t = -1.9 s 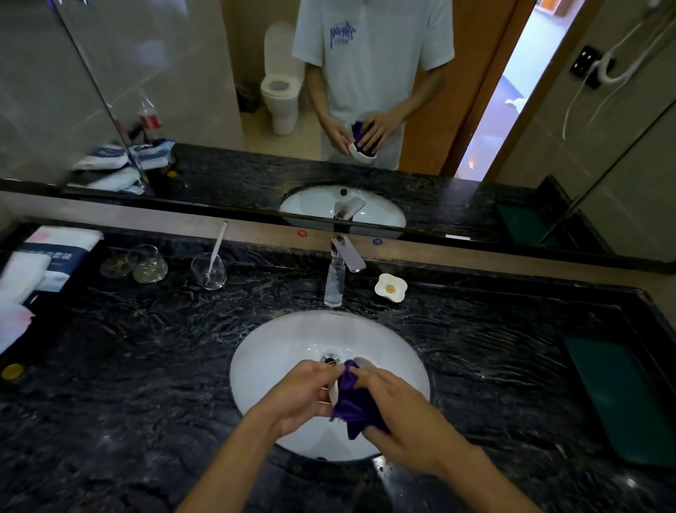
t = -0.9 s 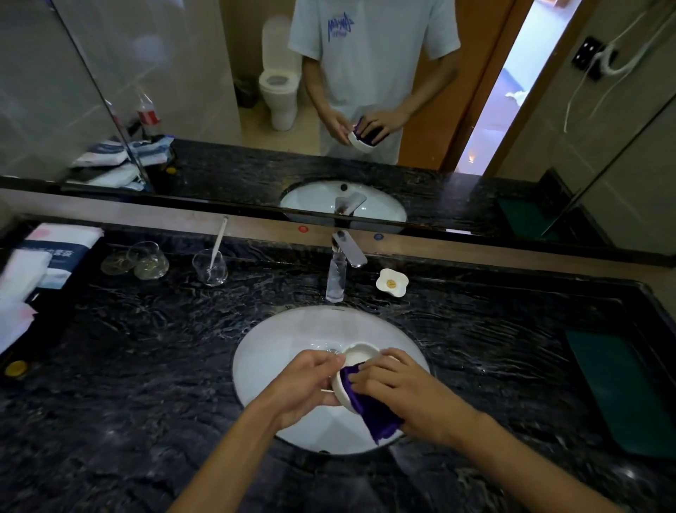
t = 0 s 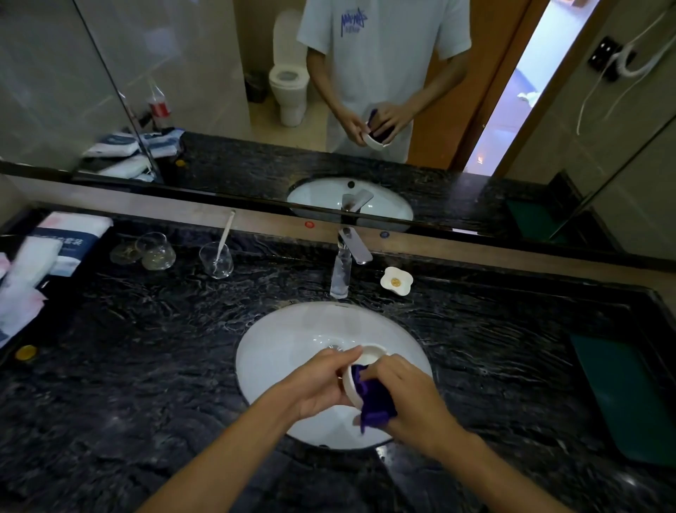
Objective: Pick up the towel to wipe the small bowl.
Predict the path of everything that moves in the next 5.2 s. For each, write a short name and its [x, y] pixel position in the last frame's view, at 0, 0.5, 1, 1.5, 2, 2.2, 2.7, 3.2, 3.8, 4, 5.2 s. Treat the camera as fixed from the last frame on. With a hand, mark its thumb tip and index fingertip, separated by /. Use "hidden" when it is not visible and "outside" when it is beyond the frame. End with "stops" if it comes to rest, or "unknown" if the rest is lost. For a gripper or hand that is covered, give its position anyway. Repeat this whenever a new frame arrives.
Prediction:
small white bowl: [368, 376] [368, 398] [382, 383] [386, 385] [377, 380] [379, 376] [364, 373] [359, 378] [364, 403] [369, 402] [367, 372]
purple towel: [373, 401] [380, 435] [378, 403] [400, 425] [387, 420] [394, 416] [378, 410] [366, 400] [368, 383] [386, 387] [399, 350]
left hand: [368, 351]/[373, 364] [366, 358]/[382, 379] [370, 362]/[380, 379] [383, 364]/[393, 383] [365, 351]/[381, 375] [374, 352]/[382, 370] [356, 343]/[377, 362] [359, 348]/[377, 362] [353, 360]/[375, 379] [354, 359]/[377, 368] [349, 346]/[366, 359]
right hand: [351, 425]/[362, 384] [364, 432]/[363, 416] [357, 423]/[363, 389] [400, 431]/[382, 414] [382, 427]/[369, 407] [394, 419]/[375, 402] [371, 413]/[360, 390] [354, 409]/[350, 383] [341, 391]/[366, 374] [361, 382]/[365, 368] [386, 363]/[386, 338]

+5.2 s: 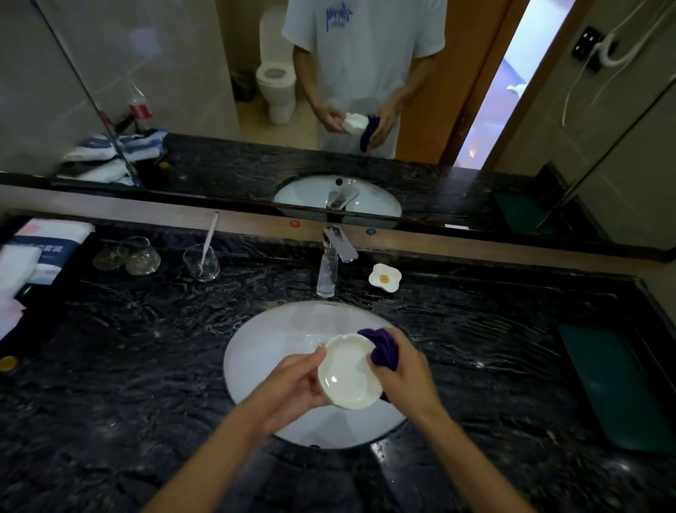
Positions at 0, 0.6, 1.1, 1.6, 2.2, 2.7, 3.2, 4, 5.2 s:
small white bowl: [351, 371] [350, 358] [358, 379] [355, 361] [367, 388] [361, 365] [369, 358] [378, 371] [382, 374]
purple towel: [382, 348] [380, 331] [377, 345] [378, 333] [382, 351] [394, 346] [391, 392] [406, 400] [521, 360]
left hand: [331, 347]/[350, 358] [332, 355]/[346, 363] [335, 359]/[346, 377] [336, 359]/[345, 367] [347, 359]/[350, 382] [341, 360]/[348, 373] [346, 348]/[358, 362] [356, 356]/[365, 374] [366, 373]/[370, 383]
right hand: [371, 362]/[369, 337] [361, 343]/[370, 317] [378, 365]/[362, 331] [374, 354]/[368, 319] [383, 371]/[365, 338] [380, 355]/[385, 327] [401, 348]/[374, 344] [412, 361]/[388, 358] [548, 385]/[527, 352]

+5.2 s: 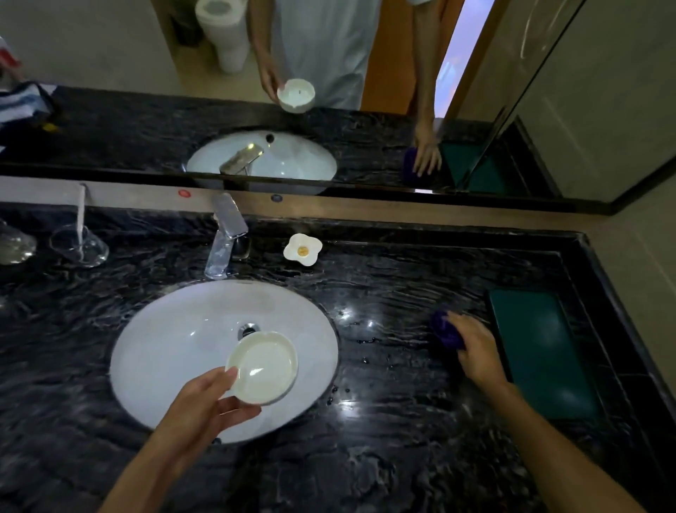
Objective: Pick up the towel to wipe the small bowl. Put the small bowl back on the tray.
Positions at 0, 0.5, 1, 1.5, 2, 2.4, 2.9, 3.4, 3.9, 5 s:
small white bowl: [262, 367] [273, 369] [283, 367] [296, 387] [414, 397] [528, 380] [567, 357] [554, 354] [552, 357] [551, 347]
purple towel: [446, 330] [445, 344] [453, 344] stops
left hand: [236, 370]/[248, 378] [245, 372]/[253, 379] [255, 368]/[266, 368] [266, 380]/[281, 379] [391, 382]/[399, 360] [504, 370]/[502, 349] [551, 349]/[548, 333] [538, 348]/[533, 335] [540, 356]/[529, 341] [439, 324]/[424, 335]
right hand: [466, 357]/[448, 323] [429, 366]/[439, 329] [364, 357]/[360, 350] [323, 393]/[327, 365] [445, 401]/[438, 385] [553, 387]/[544, 371] [582, 367]/[576, 352] [572, 363]/[565, 350] [575, 362]/[566, 350] [486, 347]/[491, 351]

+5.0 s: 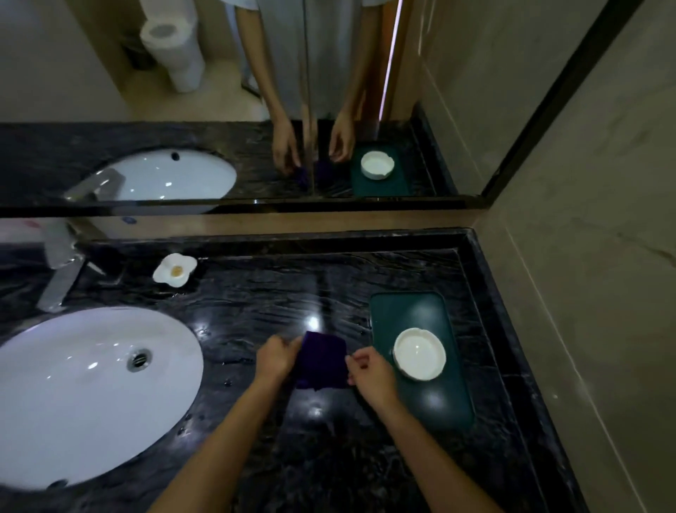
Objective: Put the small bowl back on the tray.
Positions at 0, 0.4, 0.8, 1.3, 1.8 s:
left hand: [300, 339]/[291, 351] [311, 353]/[308, 358] [315, 370]/[298, 367] [318, 374]/[312, 342] [321, 378]/[312, 343]
right hand: [345, 360]/[351, 363] [337, 363]/[343, 364] [342, 367]/[352, 358] [332, 374]/[335, 339] [339, 381]/[341, 349]

